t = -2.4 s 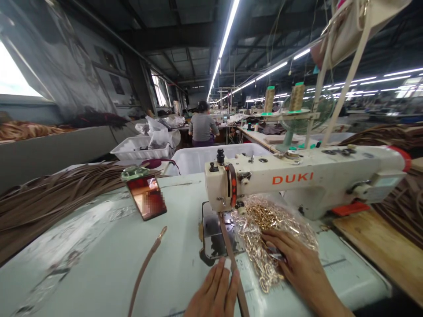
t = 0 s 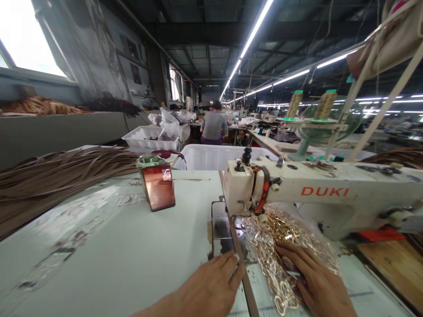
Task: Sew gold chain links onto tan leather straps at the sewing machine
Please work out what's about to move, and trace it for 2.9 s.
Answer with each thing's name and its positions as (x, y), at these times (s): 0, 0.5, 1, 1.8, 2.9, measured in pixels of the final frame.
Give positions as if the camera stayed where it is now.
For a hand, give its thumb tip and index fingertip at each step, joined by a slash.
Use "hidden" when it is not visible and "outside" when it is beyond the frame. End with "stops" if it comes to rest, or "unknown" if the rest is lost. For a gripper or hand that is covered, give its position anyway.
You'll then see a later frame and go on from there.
tan leather strap: (239, 252) (238, 248) (240, 254) (237, 237) (232, 223)
left hand: (240, 303)/(246, 267) (242, 305)/(245, 262) (242, 284)/(247, 259) (239, 259)/(245, 262) (227, 220)/(235, 219)

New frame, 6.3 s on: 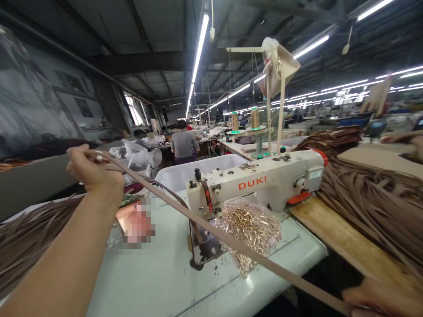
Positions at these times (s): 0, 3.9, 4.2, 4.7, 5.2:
tan leather strap: (211, 229) (402, 141) (415, 262) outside hidden

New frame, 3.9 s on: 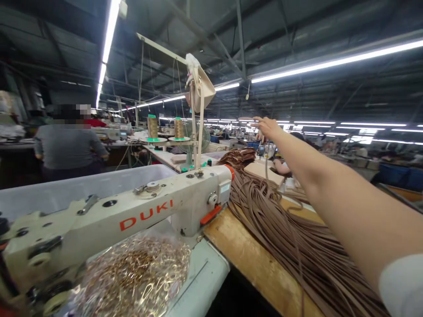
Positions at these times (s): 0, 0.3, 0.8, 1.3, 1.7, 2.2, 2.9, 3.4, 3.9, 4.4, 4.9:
tan leather strap: (266, 163) (272, 252) (344, 302) hidden hidden hidden hidden hidden hidden hidden hidden
right hand: (257, 132)/(256, 128) (251, 192)/(254, 187) (305, 244)/(307, 250) (238, 229)/(238, 227) (118, 289)/(119, 286) (127, 279)/(123, 281) outside outside outside outside outside

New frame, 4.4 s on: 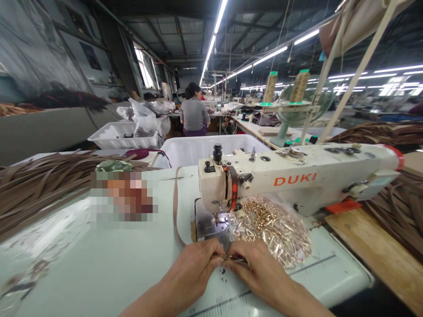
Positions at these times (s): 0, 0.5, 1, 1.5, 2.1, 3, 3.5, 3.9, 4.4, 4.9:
tan leather strap: (175, 216) (182, 205) (181, 203) (197, 205) (216, 225) (223, 229) (222, 225) (225, 220) (193, 188) (193, 188)
gold metal clasp: (226, 257) (220, 237) hidden hidden hidden (218, 236) (217, 231) (215, 232) hidden hidden
left hand: (221, 257)/(222, 263) (215, 240)/(217, 247) (212, 232)/(213, 234) (210, 243)/(217, 242) (211, 229)/(218, 228) (206, 229)/(219, 225) (208, 228)/(219, 223) (211, 217)/(217, 217) (211, 221)/(216, 217) (208, 222)/(216, 217)
right hand: (226, 264)/(233, 268) (223, 245)/(226, 257) (225, 240)/(219, 246) (225, 239)/(218, 243) (231, 230)/(222, 228) (233, 231)/(231, 230) (227, 223)/(228, 220) (220, 234)/(224, 223) (236, 239)/(220, 229) (237, 238)/(219, 232)

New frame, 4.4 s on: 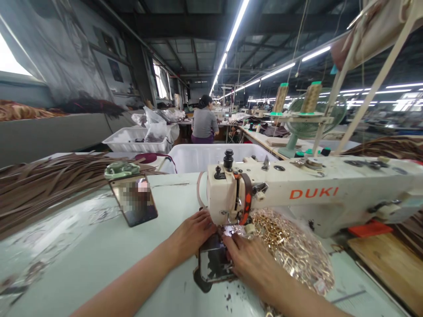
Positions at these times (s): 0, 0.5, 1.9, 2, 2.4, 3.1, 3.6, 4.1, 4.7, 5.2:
tan leather strap: (199, 195) (199, 196) (188, 211) (188, 211) (189, 212) (179, 239) (178, 234) (177, 237) (167, 253) (154, 258)
left hand: (216, 233)/(221, 230) (213, 235)/(222, 229) (216, 236)/(223, 237) (215, 237)/(224, 237) (214, 235)/(226, 234) (217, 268)/(223, 264) (210, 237)/(214, 242) (211, 240)/(213, 244) outside unknown
right hand: (244, 258)/(226, 243) (246, 257)/(225, 247) (239, 229)/(232, 231) (240, 229)/(234, 232) (241, 231)/(235, 233) (242, 234)/(237, 228) (231, 242)/(229, 236) (232, 243)/(229, 233) (241, 263)/(253, 258) (252, 252)/(250, 257)

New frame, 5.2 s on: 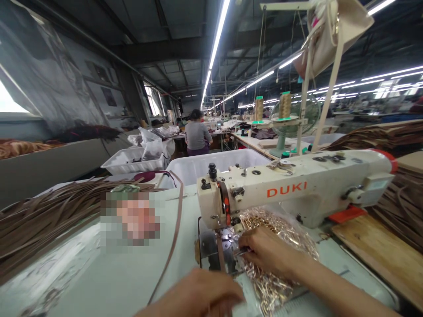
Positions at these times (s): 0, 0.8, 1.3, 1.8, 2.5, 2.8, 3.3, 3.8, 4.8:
tan leather strap: (158, 265) (145, 276) (148, 265) (152, 270) (160, 278) (160, 279) (151, 282) (152, 282) (226, 277)
right hand: (245, 250)/(244, 254) (239, 248)/(232, 247) (244, 251)/(231, 251) stops

